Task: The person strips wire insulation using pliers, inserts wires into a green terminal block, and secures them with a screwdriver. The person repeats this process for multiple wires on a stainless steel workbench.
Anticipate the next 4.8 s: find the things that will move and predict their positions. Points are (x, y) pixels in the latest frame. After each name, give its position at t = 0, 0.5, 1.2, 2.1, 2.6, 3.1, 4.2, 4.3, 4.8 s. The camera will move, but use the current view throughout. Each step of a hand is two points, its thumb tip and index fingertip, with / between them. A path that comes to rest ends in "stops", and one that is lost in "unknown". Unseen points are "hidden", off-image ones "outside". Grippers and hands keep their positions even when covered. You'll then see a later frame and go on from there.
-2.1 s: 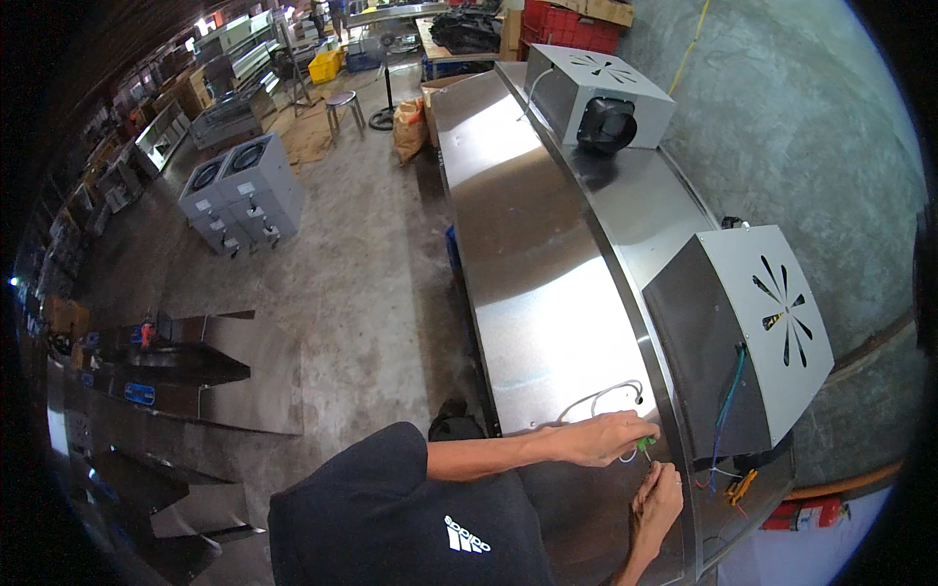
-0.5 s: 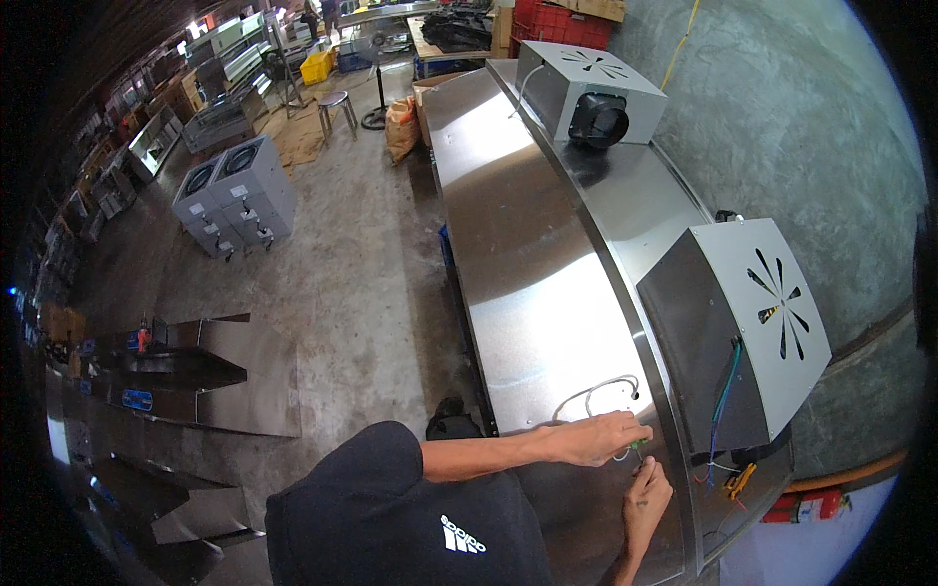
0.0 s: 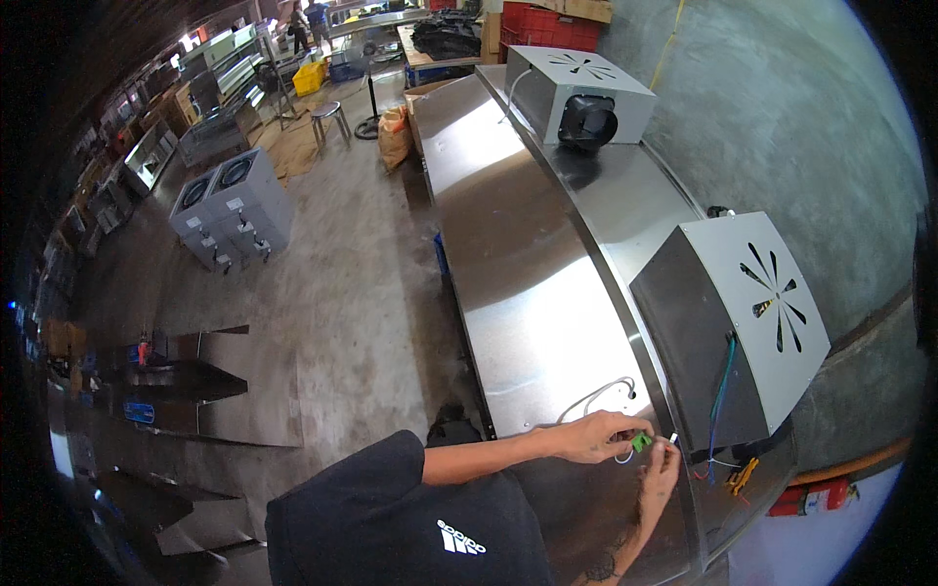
green terminal block: (640, 441) (642, 433) (638, 412) (638, 413) (635, 412) stops
small screwdriver: (667, 445) (662, 435) (656, 415) (656, 416) (655, 414) hidden (646, 438) (646, 438) (634, 431)
grey cable with white leads: (592, 396) (593, 395) (631, 369) (627, 371) stops
left hand: (628, 447)/(649, 432) (628, 436)/(644, 420) (626, 420)/(631, 395) (622, 415)/(623, 409) (624, 419)/(625, 408) (624, 423)/(638, 402) (622, 425)/(641, 404) stops
right hand: (665, 445)/(658, 445) (657, 433)/(641, 438) (655, 411)/(634, 410) (655, 412)/(637, 409) (652, 408)/(635, 409) (648, 412)/(634, 413) (641, 440)/(648, 437) (641, 440)/(648, 437) (630, 438)/(638, 443)

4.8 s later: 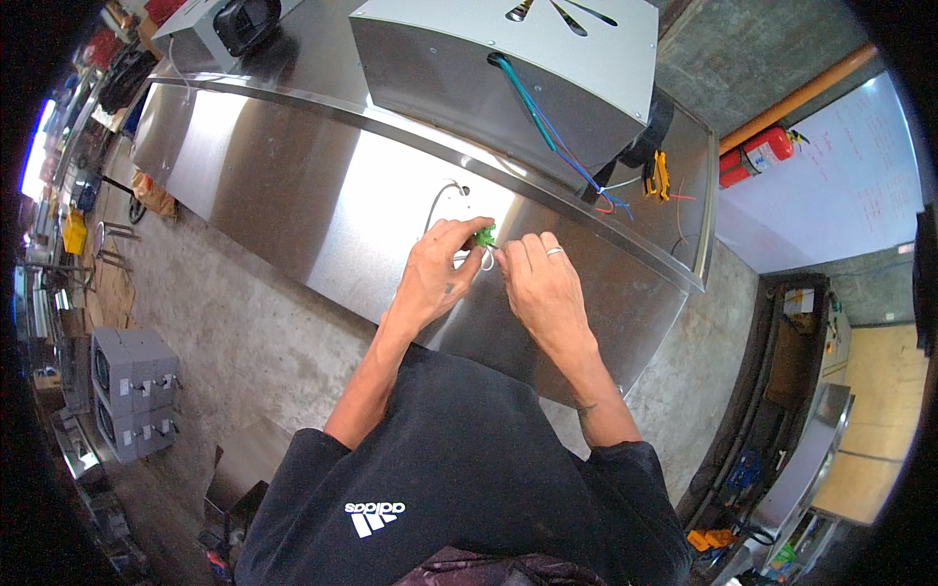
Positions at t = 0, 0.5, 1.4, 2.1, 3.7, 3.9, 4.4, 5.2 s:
green terminal block: (484, 237) (479, 241) (507, 250) (509, 250) (518, 255) hidden hidden hidden
small screwdriver: (497, 249) (493, 252) (504, 275) (513, 284) (521, 277) (515, 283) stops
grey cable with white leads: (434, 205) (431, 207) (410, 261) stops
left hand: (480, 252)/(488, 222) (475, 253)/(484, 225) (502, 262)/(507, 233) (506, 266)/(509, 238) (512, 269)/(517, 239) (510, 269)/(517, 235) (508, 275)/(516, 240) (517, 274)/(525, 246)
right hand: (501, 258)/(513, 256) (502, 257)/(519, 257) (535, 264)/(543, 263) (540, 265)/(544, 258) (549, 270)/(556, 271) (543, 267)/(549, 265) (536, 269)/(544, 270) (536, 275)/(542, 272)

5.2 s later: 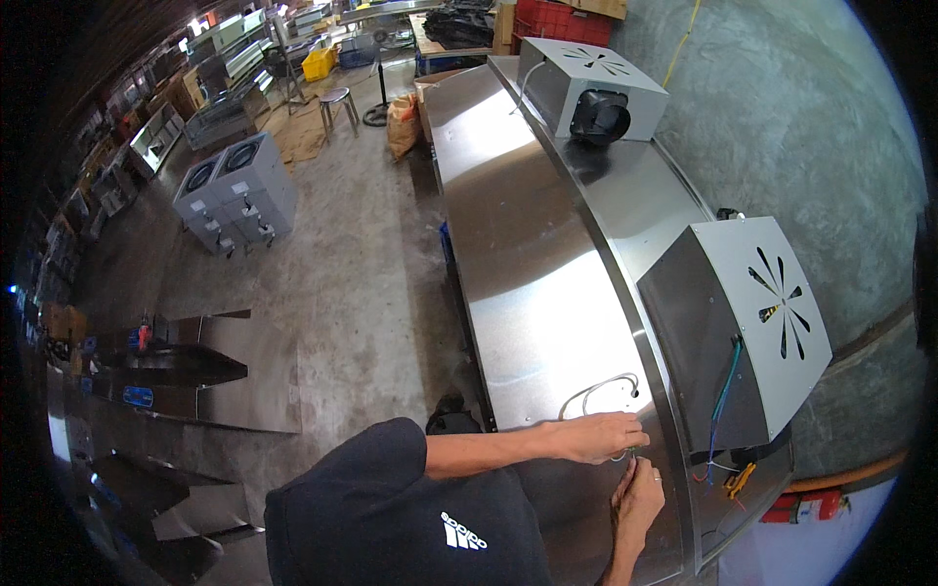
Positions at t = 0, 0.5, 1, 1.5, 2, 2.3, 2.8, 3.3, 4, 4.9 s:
green terminal block: hidden hidden (640, 438) (622, 408) (602, 425) hidden hidden hidden (622, 438) (622, 438)
small screwdriver: (635, 463) (634, 461) (670, 471) (700, 477) (725, 482) (721, 496) stops
bundle of teal, blue and red wires: (717, 416) (717, 416) (717, 416) (717, 416) (717, 416) (731, 407) (737, 430) (736, 428) (735, 414) (731, 428)
grey cable with white leads: (588, 390) (589, 390) (599, 395) (639, 377) (621, 373) (653, 385) stops
left hand: (621, 452)/(644, 440) (622, 454)/(647, 440) (629, 441)/(653, 425) (623, 423)/(634, 401) (612, 437)/(623, 422) (673, 447)/(681, 439) (680, 475)/(696, 466) (682, 453)/(687, 445) (694, 436)/(695, 429) (669, 459)/(679, 451)
right hand: (632, 464)/(636, 465) (645, 459)/(624, 475) (659, 434)/(646, 429) (649, 405)/(631, 404) (713, 485)/(726, 481) (704, 465)/(716, 456) (683, 485)/(688, 478) (694, 469)/(697, 459) (682, 465)/(688, 459) (690, 470)/(698, 465)

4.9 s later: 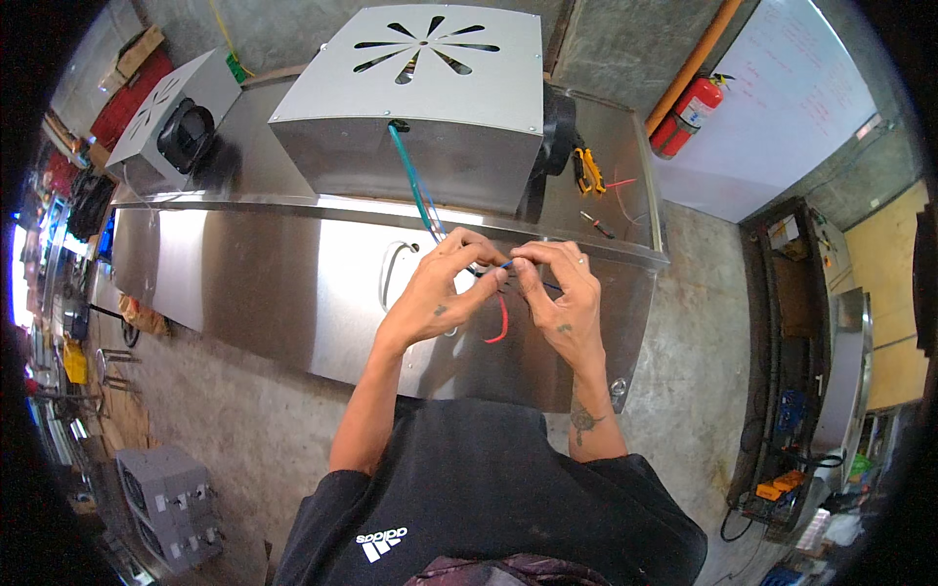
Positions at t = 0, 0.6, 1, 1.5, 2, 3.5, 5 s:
yellow and black wire stripper pliers: (586, 167) (586, 167) (586, 167) (576, 151) (615, 180) (480, 290) (474, 289)
bundle of teal, blue and red wires: (435, 234) (435, 231) (444, 232) (420, 223) (409, 224) (407, 245) (406, 242)
left hand: (498, 278)/(499, 261) (492, 278)/(489, 275) (487, 278)/(485, 272) (459, 266)/(461, 265) (455, 261)/(451, 253) (462, 280)/(462, 269) (457, 283)/(455, 272)
right hand: (521, 265)/(522, 252) (512, 276)/(511, 259) (507, 267)/(508, 262) (573, 161)/(589, 156) (595, 176)/(610, 175) (470, 306)/(480, 311) (465, 307)/(478, 306)

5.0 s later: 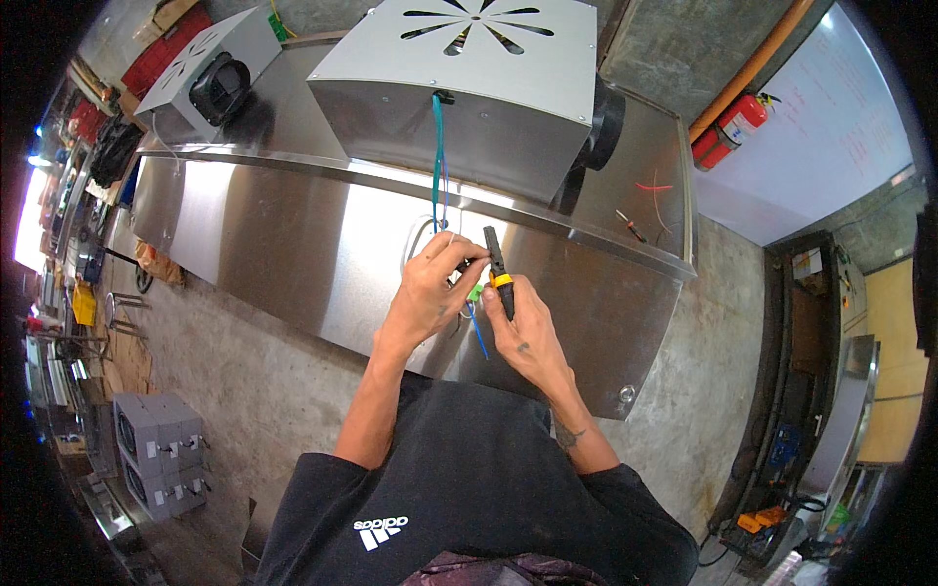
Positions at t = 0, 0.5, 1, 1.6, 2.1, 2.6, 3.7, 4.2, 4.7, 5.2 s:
left hand: (483, 266)/(483, 254) (482, 266)/(483, 255) (482, 265)/(484, 255) (480, 267)/(481, 255) (483, 263)/(481, 253) (482, 258)/(481, 251) (496, 274)/(459, 262) (485, 258)/(440, 268) (485, 256)/(441, 270) (484, 257)/(452, 254)
right hand: (488, 291)/(500, 292) (490, 290)/(503, 301) (488, 292)/(502, 298) (486, 291)/(503, 304) (485, 287)/(501, 295) (485, 285)/(500, 287) (482, 287)/(491, 281) (478, 277)/(490, 277) stops

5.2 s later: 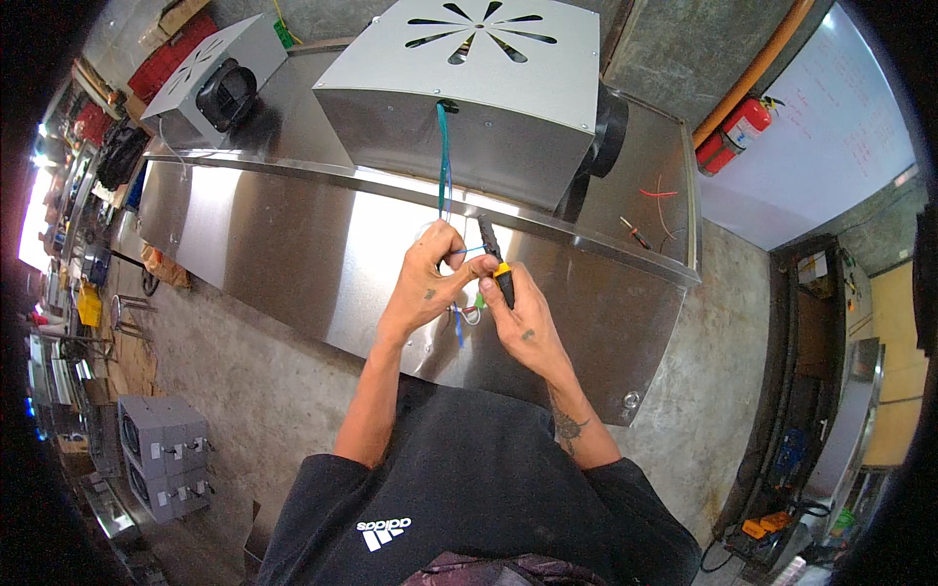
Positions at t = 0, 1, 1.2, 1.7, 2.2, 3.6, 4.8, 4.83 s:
yellow and black wire stripper pliers: (498, 265) (507, 271) (505, 270) (504, 272) (500, 271) (606, 225) stops
bundle of teal, blue and red wires: (444, 211) (454, 221) (455, 221) (454, 222) (446, 228) (488, 235) (461, 234) (461, 232)
left hand: (490, 265)/(458, 261) (488, 254)/(484, 248) (487, 254)/(482, 249) (488, 255)/(480, 252) (506, 279)/(455, 281) (485, 226)/(502, 226) (483, 254)/(489, 250) (482, 254)/(488, 250)
right hand: (486, 279)/(496, 285) (492, 286)/(503, 288) (491, 285)/(502, 288) (489, 284)/(505, 290) (490, 295)/(499, 284) (558, 294)/(565, 246) (502, 270)/(501, 264) (501, 269)/(500, 264)

